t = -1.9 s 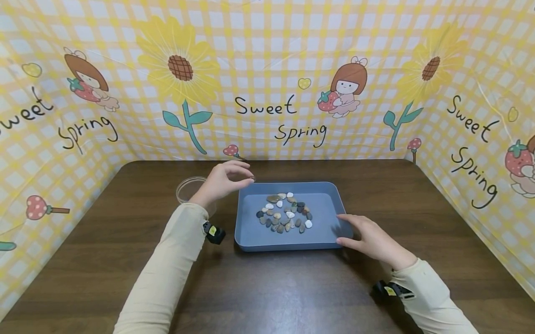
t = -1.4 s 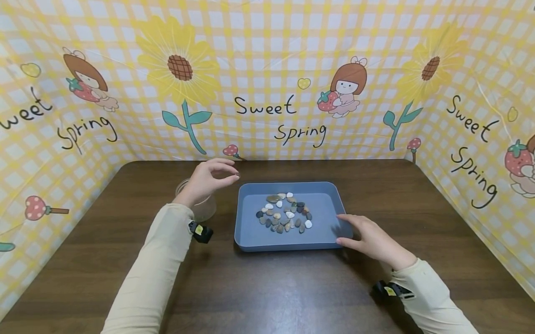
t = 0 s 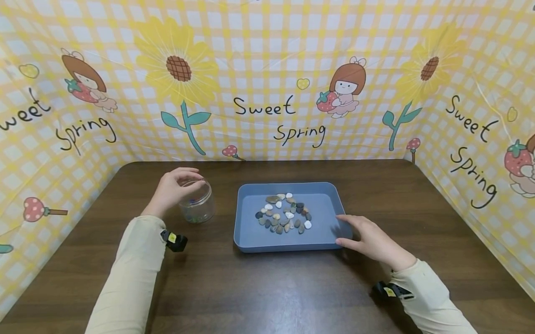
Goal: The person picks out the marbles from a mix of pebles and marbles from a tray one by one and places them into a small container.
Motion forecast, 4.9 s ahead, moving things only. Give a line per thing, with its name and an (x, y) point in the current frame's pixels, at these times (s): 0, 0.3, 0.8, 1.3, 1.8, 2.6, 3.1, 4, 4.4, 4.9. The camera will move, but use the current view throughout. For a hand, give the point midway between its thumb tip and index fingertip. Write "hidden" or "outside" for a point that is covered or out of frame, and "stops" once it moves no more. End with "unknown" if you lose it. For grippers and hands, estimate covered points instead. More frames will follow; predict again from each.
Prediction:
left hand: (196, 181) (197, 183) (198, 186) (201, 184) (225, 180) (263, 183) (276, 186) (284, 190) (285, 196) (286, 201)

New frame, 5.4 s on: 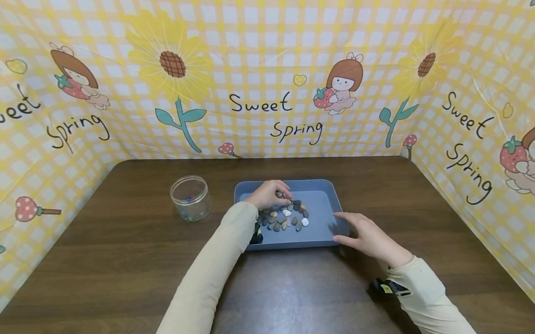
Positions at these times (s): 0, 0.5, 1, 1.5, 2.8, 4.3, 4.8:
green glass marble: (291, 202) (290, 203) (291, 203) (291, 200) (287, 188) (280, 182) (273, 181)
left hand: (283, 201) (282, 203) (281, 203) (281, 200) (277, 190) (270, 184) (262, 182)

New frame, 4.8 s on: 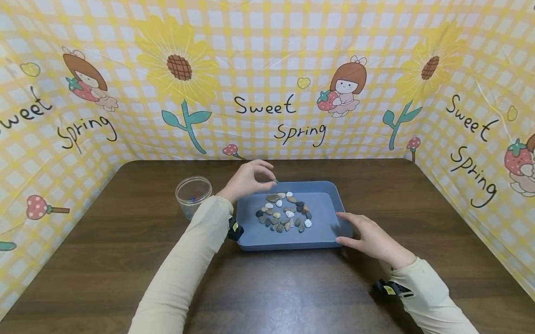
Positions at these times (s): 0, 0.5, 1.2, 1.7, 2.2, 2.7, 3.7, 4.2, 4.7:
green glass marble: (277, 182) (266, 180) (251, 179) (241, 175) (229, 174) (219, 174) (205, 180) (206, 183) hidden
left hand: (265, 183) (256, 181) (241, 180) (232, 176) (219, 174) (210, 175) (195, 181) (197, 184) (197, 186)

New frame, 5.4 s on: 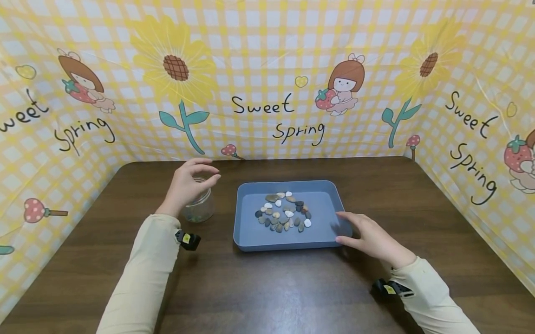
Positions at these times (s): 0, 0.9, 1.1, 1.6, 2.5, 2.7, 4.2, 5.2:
left hand: (210, 175) (257, 176) (269, 179) (282, 182) (290, 188) (290, 194) (295, 211) (291, 200)

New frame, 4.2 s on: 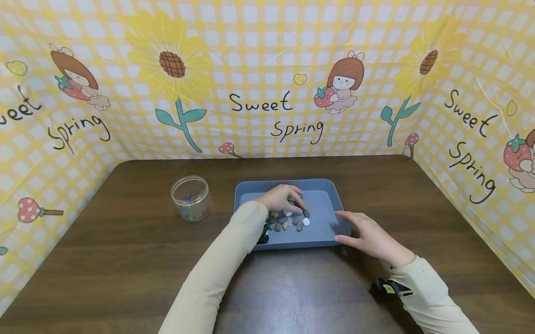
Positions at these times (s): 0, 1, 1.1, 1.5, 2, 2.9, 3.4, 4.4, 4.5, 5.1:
red glass marble: (303, 209) (300, 199) (299, 197) (295, 190) (289, 186) (280, 186) (277, 184) (260, 182) (258, 182) (247, 183)
left hand: (294, 210) (290, 199) (289, 197) (285, 192) (279, 188) (270, 186) (267, 185) (250, 182) (247, 182) (238, 184)

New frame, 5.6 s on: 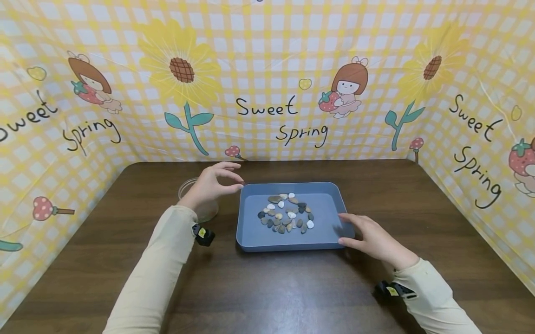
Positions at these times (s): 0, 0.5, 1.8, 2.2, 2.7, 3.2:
red glass marble: (243, 184) (228, 180) (205, 185) (206, 188) hidden hidden
left hand: (234, 185) (218, 180) (196, 185) (197, 188) stops

